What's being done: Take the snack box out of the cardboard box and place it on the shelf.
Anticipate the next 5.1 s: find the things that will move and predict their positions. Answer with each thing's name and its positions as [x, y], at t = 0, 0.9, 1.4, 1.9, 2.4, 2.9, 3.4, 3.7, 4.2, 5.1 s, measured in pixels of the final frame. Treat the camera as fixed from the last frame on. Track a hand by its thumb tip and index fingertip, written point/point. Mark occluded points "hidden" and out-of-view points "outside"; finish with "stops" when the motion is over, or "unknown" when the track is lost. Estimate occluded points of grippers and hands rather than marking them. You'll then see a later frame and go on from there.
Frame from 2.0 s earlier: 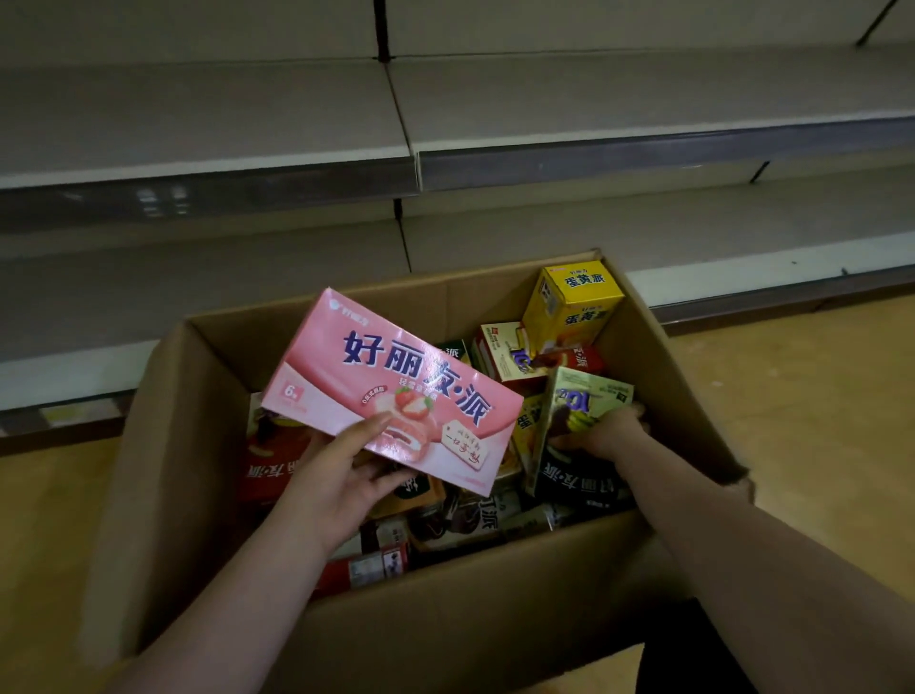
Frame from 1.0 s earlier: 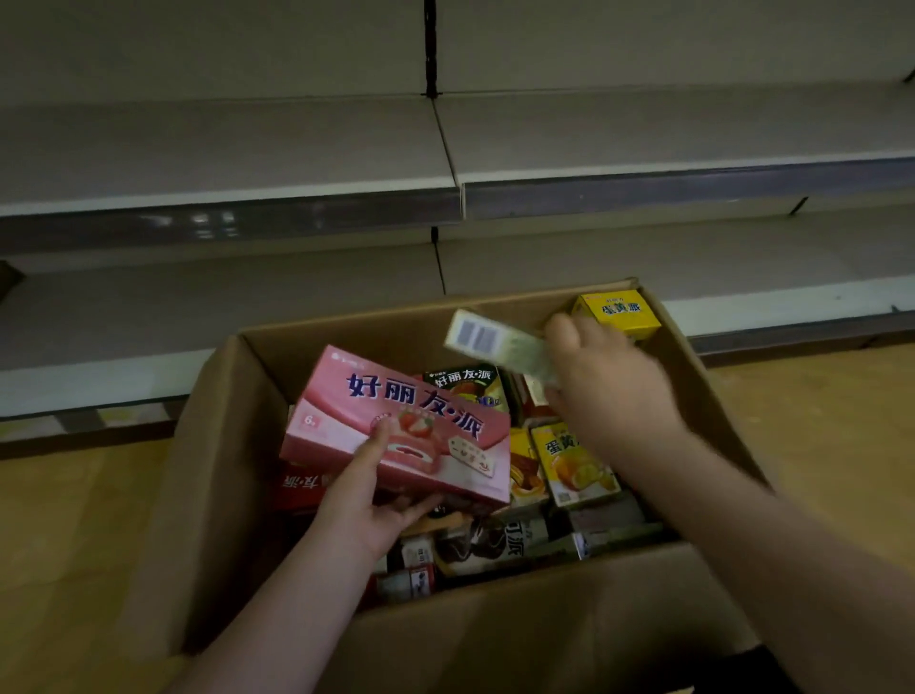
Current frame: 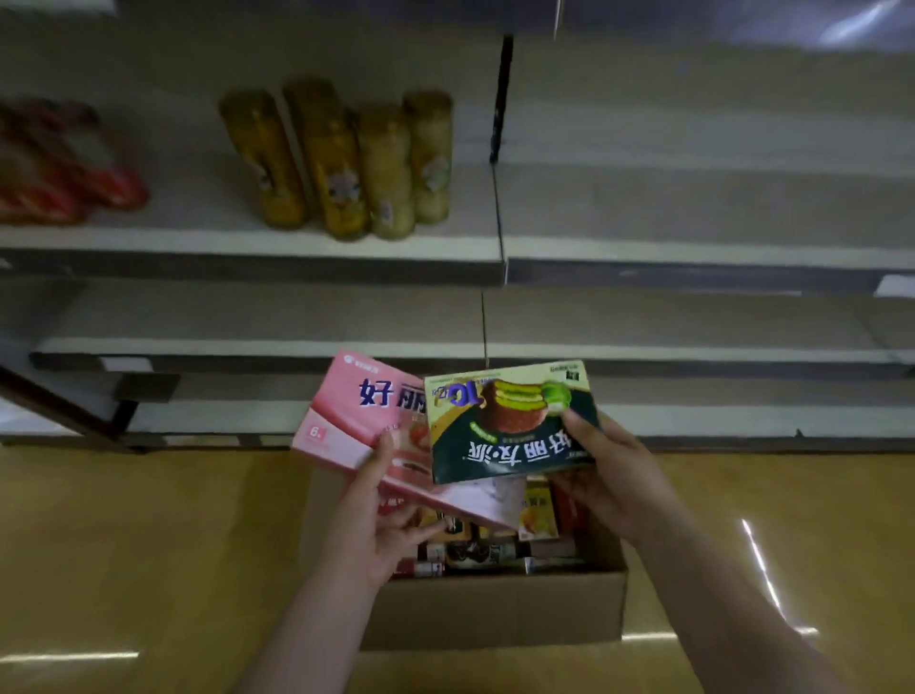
pink strawberry pie box: [383, 434] hidden hidden hidden outside outside outside outside outside hidden
dark green matcha pie box: [510, 419] hidden hidden hidden hidden outside outside outside outside hidden

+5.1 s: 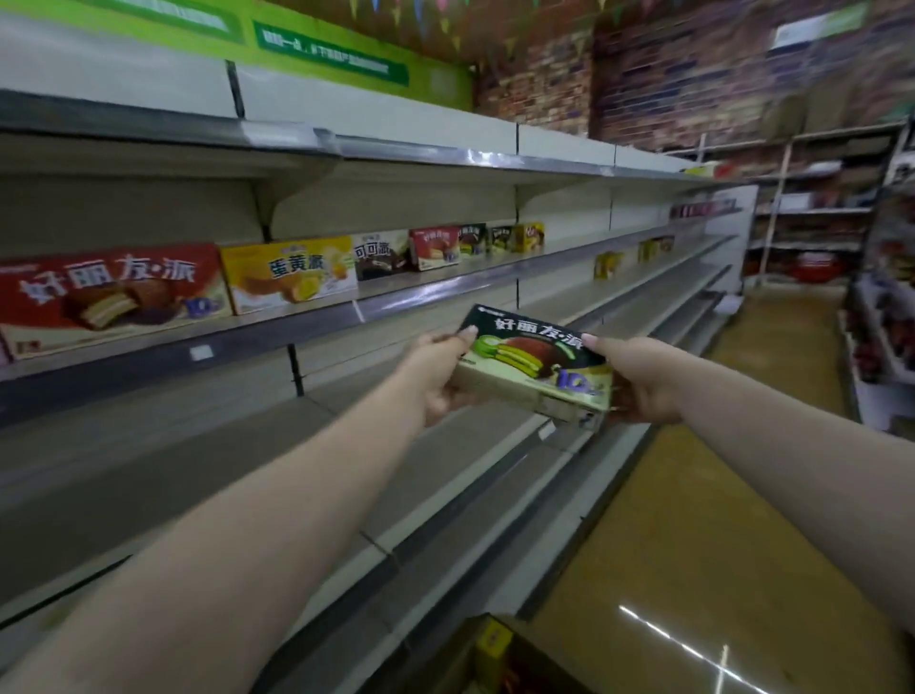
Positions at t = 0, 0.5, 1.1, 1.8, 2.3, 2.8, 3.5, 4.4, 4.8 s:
dark green matcha pie box: [535, 363] [624, 299] [567, 234] [503, 237] [484, 236] [484, 235] [548, 229] hidden hidden
left hand: [478, 333]/[466, 341] [586, 293]/[578, 295] [554, 227]/[552, 233] [485, 252]/[478, 242] [471, 255]/[468, 258] [463, 255]/[460, 262] [536, 279]/[532, 284] [513, 629]/[531, 628] outside
right hand: [575, 343]/[574, 370] [674, 296]/[666, 308] [589, 230]/[583, 235] [505, 243]/[499, 243] [489, 246]/[493, 244] [500, 244]/[492, 242] [528, 264]/[541, 265] [509, 591]/[524, 581] [472, 657]/[480, 664]

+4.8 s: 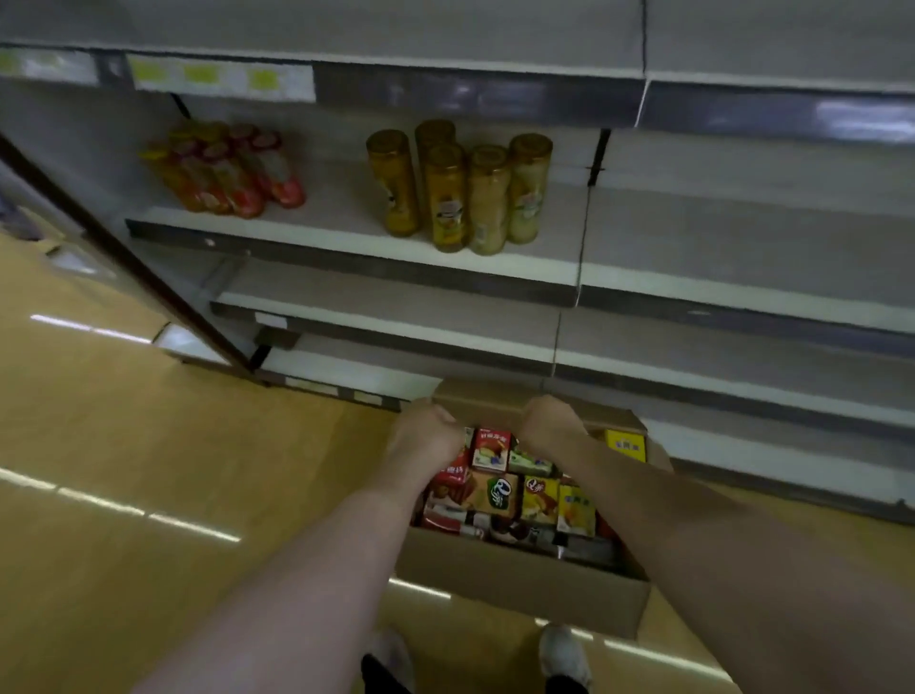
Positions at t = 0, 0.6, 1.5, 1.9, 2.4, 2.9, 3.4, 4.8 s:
wide red chocolate pie box: [450, 521] [450, 521] [441, 519] [469, 504] [491, 467] [496, 478] [476, 464] [465, 420]
yellow custard pie box: [576, 509] [576, 509] [576, 509] [576, 509] [576, 509] [576, 509] [574, 507] [624, 429]
left hand: [453, 421]/[458, 434] [457, 487]/[464, 490] [455, 470]/[459, 483] [447, 461]/[451, 464] [466, 450]/[480, 473] [482, 473]/[481, 458] [467, 456]/[456, 444] [437, 375]/[429, 381]
right hand: [526, 428]/[524, 440] [503, 506]/[501, 513] [452, 514]/[452, 503] [484, 499]/[479, 485] [512, 487]/[506, 468] [543, 481]/[536, 455] [545, 509]/[579, 509] [671, 428]/[621, 432]

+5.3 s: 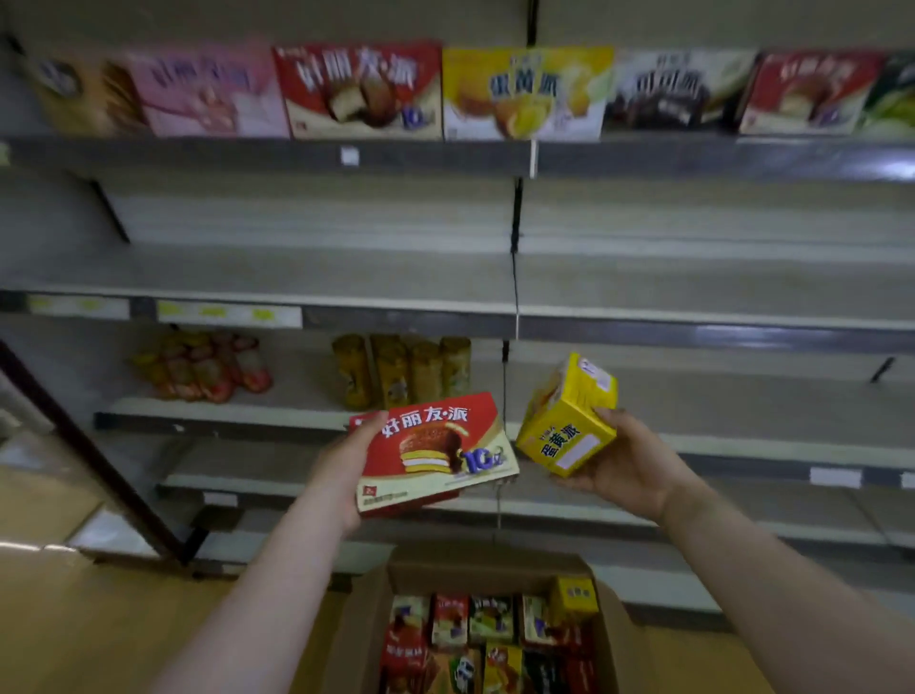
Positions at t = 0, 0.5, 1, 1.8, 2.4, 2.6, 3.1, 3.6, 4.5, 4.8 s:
wide red chocolate pie box: [432, 452] [424, 355] [455, 341] outside outside outside outside outside outside outside
yellow custard pie box: [569, 415] [497, 252] [547, 278] outside outside outside outside outside outside outside
left hand: [396, 412]/[398, 442] [382, 307]/[388, 346] [426, 293]/[419, 325] outside/[883, 337] outside outside outside outside outside outside
right hand: [591, 416]/[555, 412] [475, 293]/[555, 230] [574, 276]/[576, 271] outside outside outside outside outside outside outside

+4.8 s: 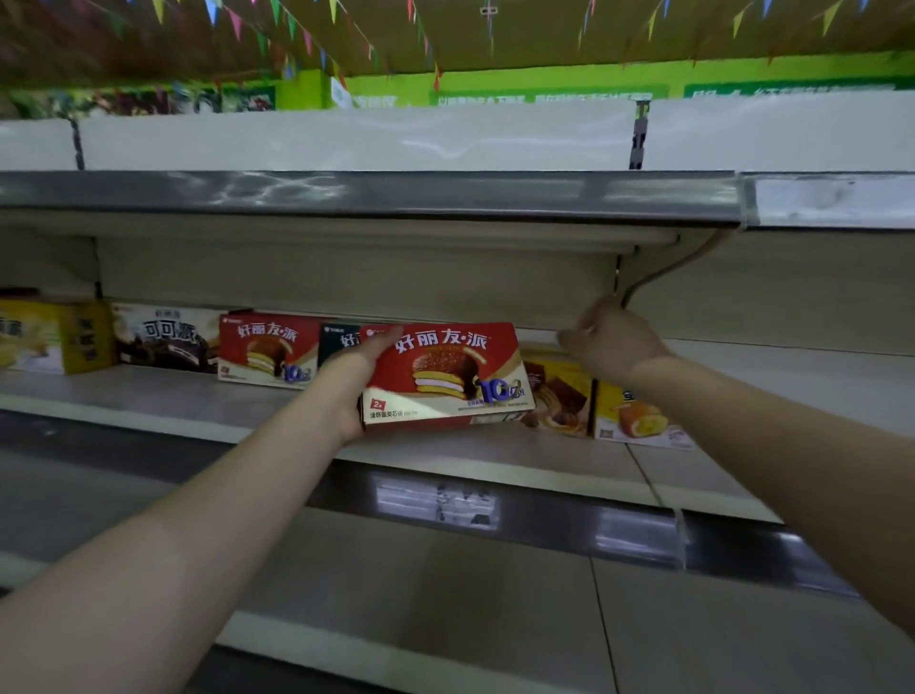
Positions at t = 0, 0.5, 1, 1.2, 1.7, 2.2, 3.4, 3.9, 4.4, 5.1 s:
wide red chocolate pie box: [445, 373] [291, 363] [262, 360] [277, 359] [289, 360] [276, 356] [282, 358] [282, 358] [282, 358] hidden
left hand: [413, 330]/[412, 354] [250, 323]/[258, 341] [220, 353]/[226, 327] [238, 351]/[234, 331] [249, 349]/[245, 334] [216, 359]/[221, 346] outside outside outside outside
right hand: [556, 327]/[581, 329] [331, 361]/[343, 381] [277, 363]/[301, 360] [275, 360]/[298, 359] [273, 353]/[311, 359] [271, 361]/[290, 386] outside outside outside outside

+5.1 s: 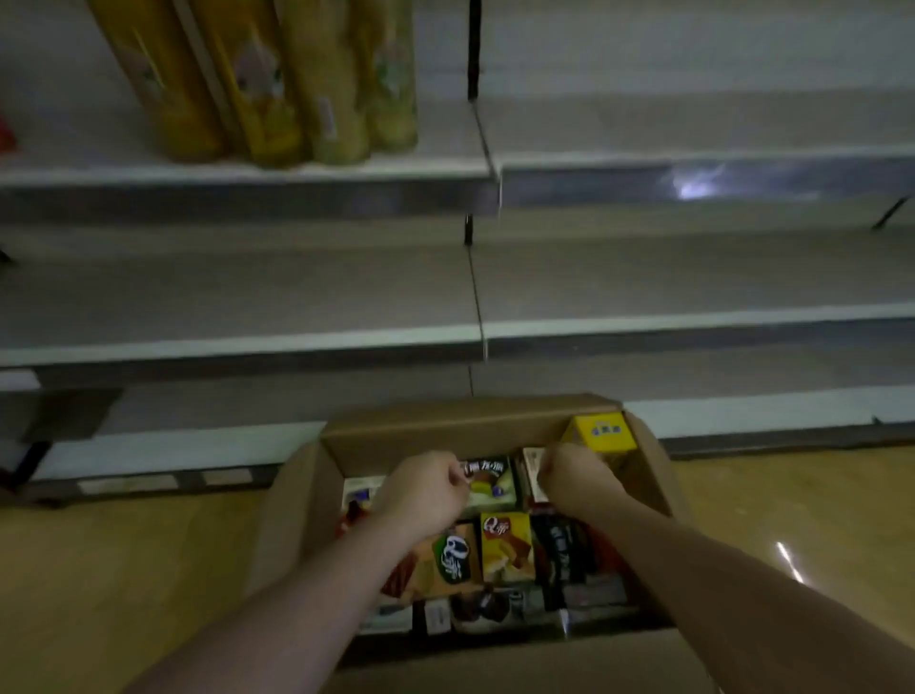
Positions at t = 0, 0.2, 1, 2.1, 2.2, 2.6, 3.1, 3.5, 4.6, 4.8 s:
yellow mango custard pie box: [600, 436] [600, 436] [594, 449] [469, 485] [460, 499] [460, 501] [470, 514] [426, 520] hidden hidden
tall red chocolate pie box: [543, 477] [543, 477] [543, 477] [543, 477] [543, 477] [566, 481] [571, 508] [614, 510] hidden hidden
left hand: [465, 477]/[471, 489] [465, 517]/[471, 527] [473, 516]/[483, 518] [484, 488]/[451, 475] [471, 488]/[440, 485] [463, 492]/[438, 490] [472, 509]/[462, 501] [440, 523]/[382, 489] unknown
right hand: [551, 473]/[545, 488] [541, 497]/[538, 506] [544, 466]/[609, 480] [472, 513]/[487, 481] [496, 493]/[503, 480] [545, 477]/[540, 488] [552, 495]/[550, 511] [624, 539]/[618, 526] unknown

